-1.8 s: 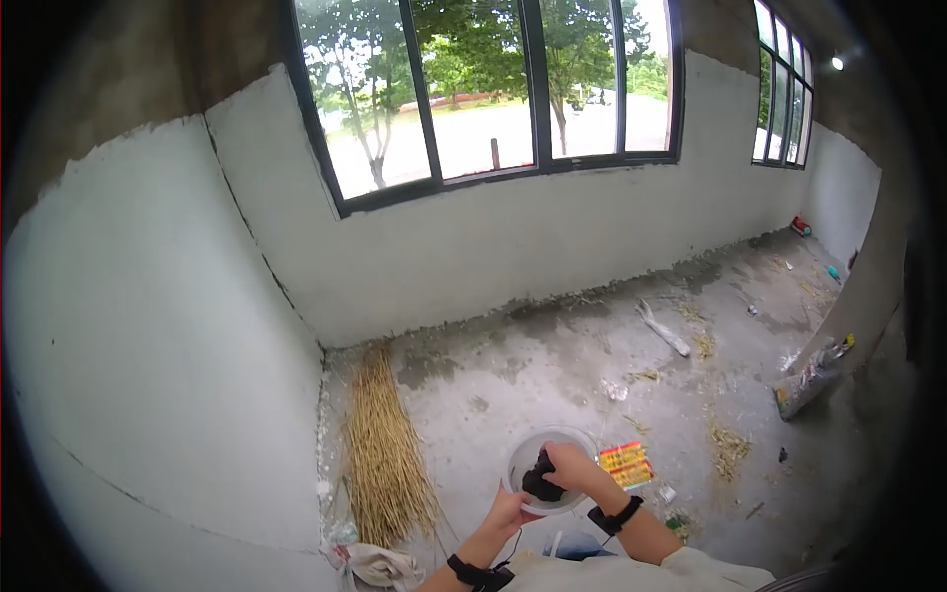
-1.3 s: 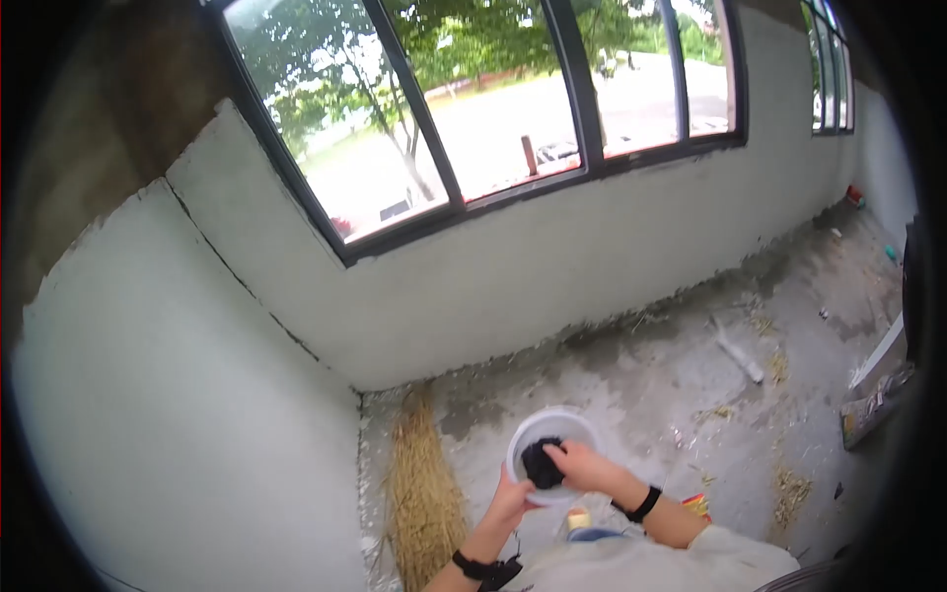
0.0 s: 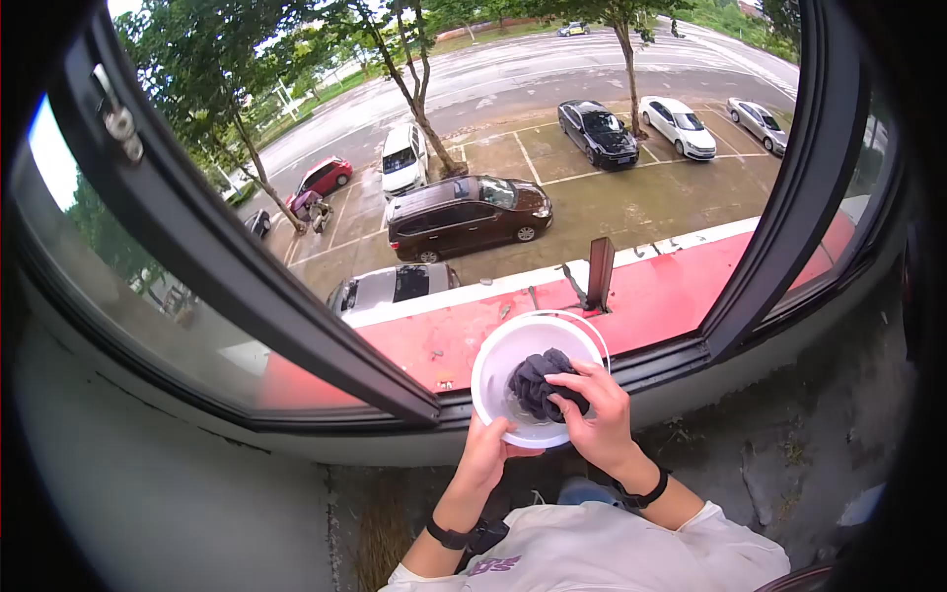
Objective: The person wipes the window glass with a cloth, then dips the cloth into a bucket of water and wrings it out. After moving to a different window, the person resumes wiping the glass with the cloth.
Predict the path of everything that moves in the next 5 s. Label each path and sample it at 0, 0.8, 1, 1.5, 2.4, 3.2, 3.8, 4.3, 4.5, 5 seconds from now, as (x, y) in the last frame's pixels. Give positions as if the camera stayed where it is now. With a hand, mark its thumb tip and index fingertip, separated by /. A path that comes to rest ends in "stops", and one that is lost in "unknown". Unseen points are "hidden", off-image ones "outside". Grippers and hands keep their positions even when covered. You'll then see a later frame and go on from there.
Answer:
white plastic bucket: (537, 380) (565, 319) (576, 326) stops
dark gray cloth: (545, 385) (571, 305) (570, 310) (577, 316) (558, 300) (603, 274) (609, 293) (585, 287) (599, 273) (590, 279)
left hand: (513, 430)/(500, 391) (534, 349)/(521, 325) (542, 355)/(533, 328) (528, 329)/(504, 300) (540, 292)/(547, 273) (584, 315)/(577, 283) (590, 313)/(596, 294) (587, 277)/(592, 259) (598, 271)/(594, 249) (547, 290)/(560, 289)
right hand: (559, 399)/(555, 377) (578, 332)/(565, 316) (579, 327)/(570, 314) (586, 290)/(579, 282) (579, 325)/(575, 289) (632, 249)/(621, 237) (623, 277)/(625, 253) (584, 333)/(589, 288) (579, 317)/(586, 288) (610, 279)/(614, 246)

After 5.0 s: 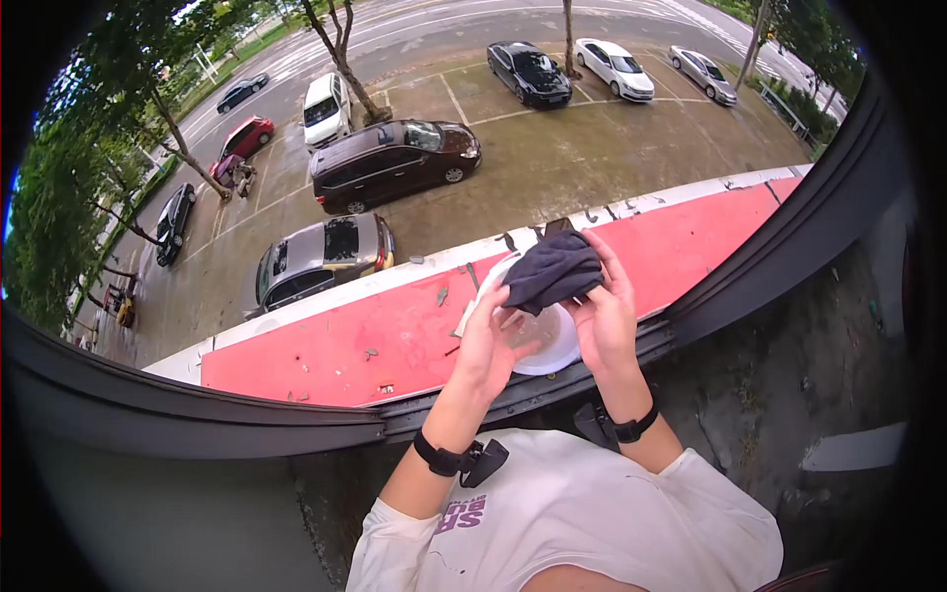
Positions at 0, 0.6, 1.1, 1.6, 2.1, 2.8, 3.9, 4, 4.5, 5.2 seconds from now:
dark gray cloth: (553, 272) (548, 293) (550, 291) (550, 290) (547, 279) (536, 276) (556, 285) (537, 267) (529, 316) outside
left hand: (501, 289)/(515, 280) (523, 257)/(542, 260) (544, 271)/(541, 266) (557, 270)/(549, 259) (562, 263)/(542, 255) (511, 235)/(530, 247) (560, 261)/(557, 240) (545, 238)/(530, 218) (543, 365)/(499, 279) outside
right hand: (580, 275)/(583, 232) (567, 327)/(573, 266) (559, 295)/(552, 249) (540, 323)/(537, 310) (546, 316)/(538, 293) (557, 255)/(548, 244) (548, 331)/(544, 319) (527, 307)/(528, 301) (554, 349)/(540, 258) outside

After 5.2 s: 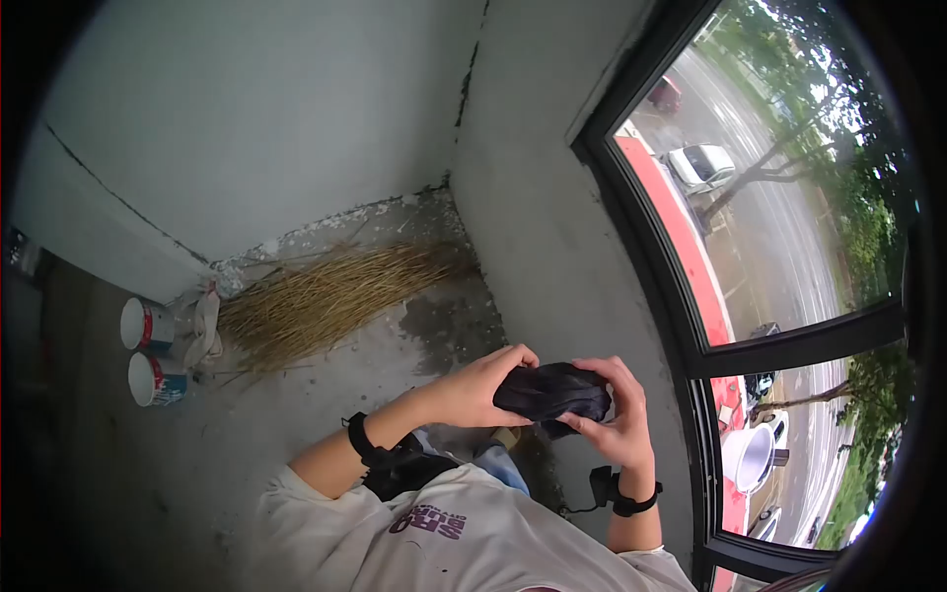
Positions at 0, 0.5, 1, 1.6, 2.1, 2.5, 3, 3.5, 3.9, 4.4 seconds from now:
dark gray cloth: (553, 395) (410, 296) (534, 365) (503, 384) (513, 386) (416, 469) (441, 468) (468, 461) (436, 462) (450, 464)
left hand: (525, 421)/(536, 369) (226, 270)/(291, 234) (269, 266)/(320, 135) (454, 85)/(459, 64) (475, 75)/(473, 40) (519, 64)/(486, 36) (582, 83)/(560, 62) (627, 93)/(603, 77) (634, 101)/(627, 77) (631, 105)/(616, 83)
right hand: (561, 420)/(582, 365) (410, 291)/(430, 256) (529, 381)/(545, 363) (500, 382)/(519, 381) (505, 388)/(532, 390) (411, 467)/(429, 483) (448, 467)/(457, 479) (473, 463)/(482, 476) (442, 461)/(448, 474) (456, 466)/(464, 478)

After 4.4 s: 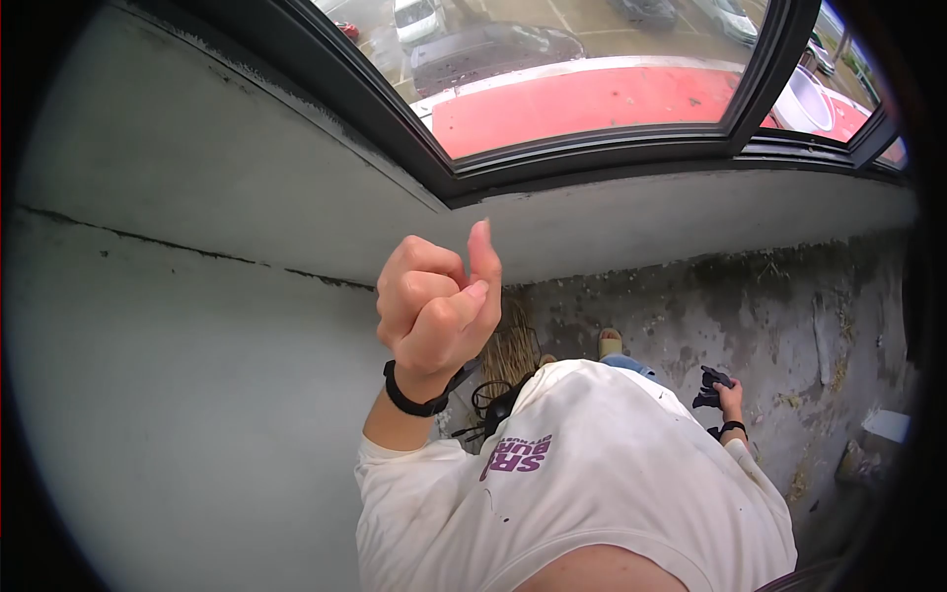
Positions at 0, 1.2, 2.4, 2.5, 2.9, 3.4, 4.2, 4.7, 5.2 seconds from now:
dark gray cloth: (712, 388) (680, 247) (711, 251) (706, 242) (672, 225) (681, 153) hidden hidden hidden
left hand: (490, 237)/(477, 292) (662, 258)/(666, 228) (703, 279)/(715, 233) (707, 275)/(710, 226) (671, 253)/(668, 207) (520, 231)/(518, 168) (347, 60)/(314, 20) (337, 64)/(298, 32) (340, 59)/(311, 26)
right hand: (716, 384)/(726, 378) (717, 241)/(706, 218) (726, 237)/(705, 227) (720, 227)/(701, 219) (695, 207)/(663, 197) (712, 149)/(684, 104) unknown

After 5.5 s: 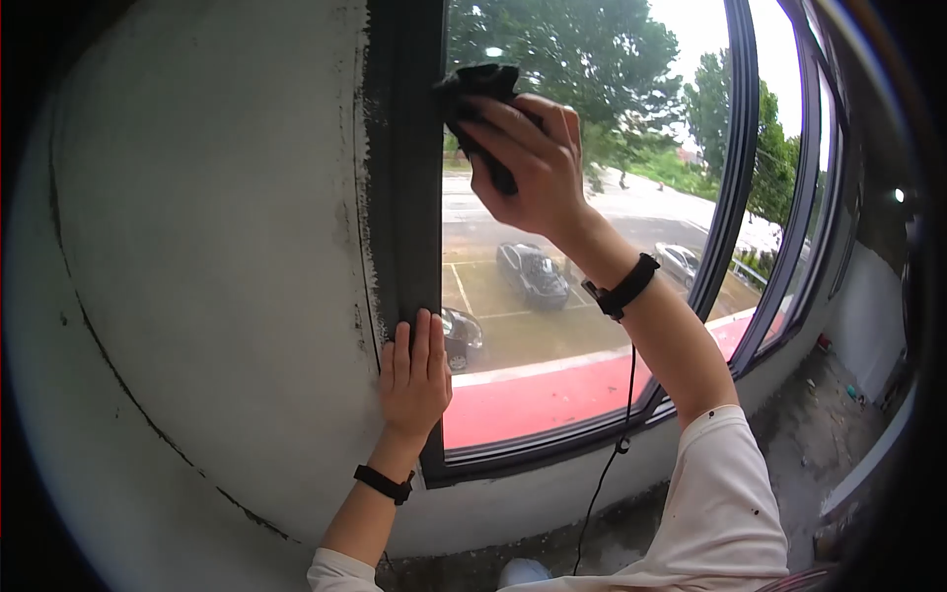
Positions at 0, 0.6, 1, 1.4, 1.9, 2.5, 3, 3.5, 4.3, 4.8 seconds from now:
dark gray cloth: (478, 107) (560, 49) (634, 106) (610, 104) (713, 251) hidden hidden hidden hidden hidden
left hand: (436, 356)/(432, 318) (437, 354)/(433, 318) (435, 357)/(431, 321) (429, 357)/(425, 319) (436, 353)/(425, 313) (395, 340)/(374, 345) (401, 339)/(376, 344) (403, 340)/(383, 348) (446, 352)/(439, 317) (426, 354)/(420, 311)
right hand: (483, 156)/(467, 127) (562, 53)/(560, 7) (633, 78)/(630, 43) (609, 98)/(609, 56) (714, 226)/(719, 200) (700, 285)/(700, 271) (701, 289)/(700, 277) (704, 287)/(703, 276) (700, 264)/(699, 255) (655, 229)/(652, 218)

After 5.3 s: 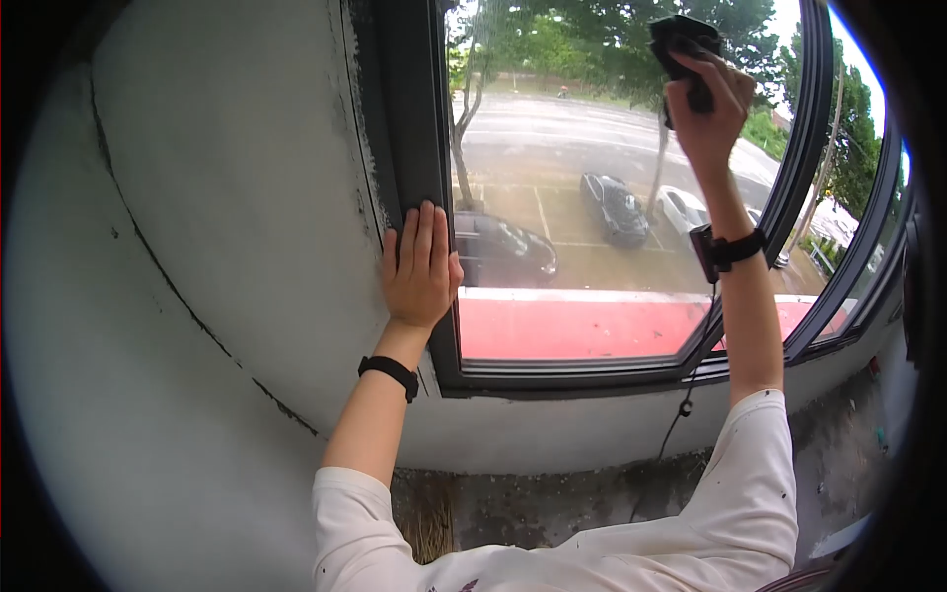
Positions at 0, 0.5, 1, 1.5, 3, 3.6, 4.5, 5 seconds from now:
dark gray cloth: (685, 53) (696, 51) (625, 166) (541, 166) (665, 176) (712, 172) (586, 116) (786, 184)
left hand: (446, 255)/(437, 211) (445, 263)/(436, 213) (442, 264)/(433, 213) (441, 263)/(433, 213) (465, 262)/(438, 218) (457, 269)/(440, 218) (450, 265)/(438, 219) (449, 262)/(430, 218)
right hand: (677, 83)/(670, 63) (693, 74)/(686, 56) (637, 203)/(622, 178) (549, 207)/(544, 188) (670, 200)/(662, 179) (694, 187)/(702, 152) (578, 164)/(569, 136) (771, 198)/(783, 175)

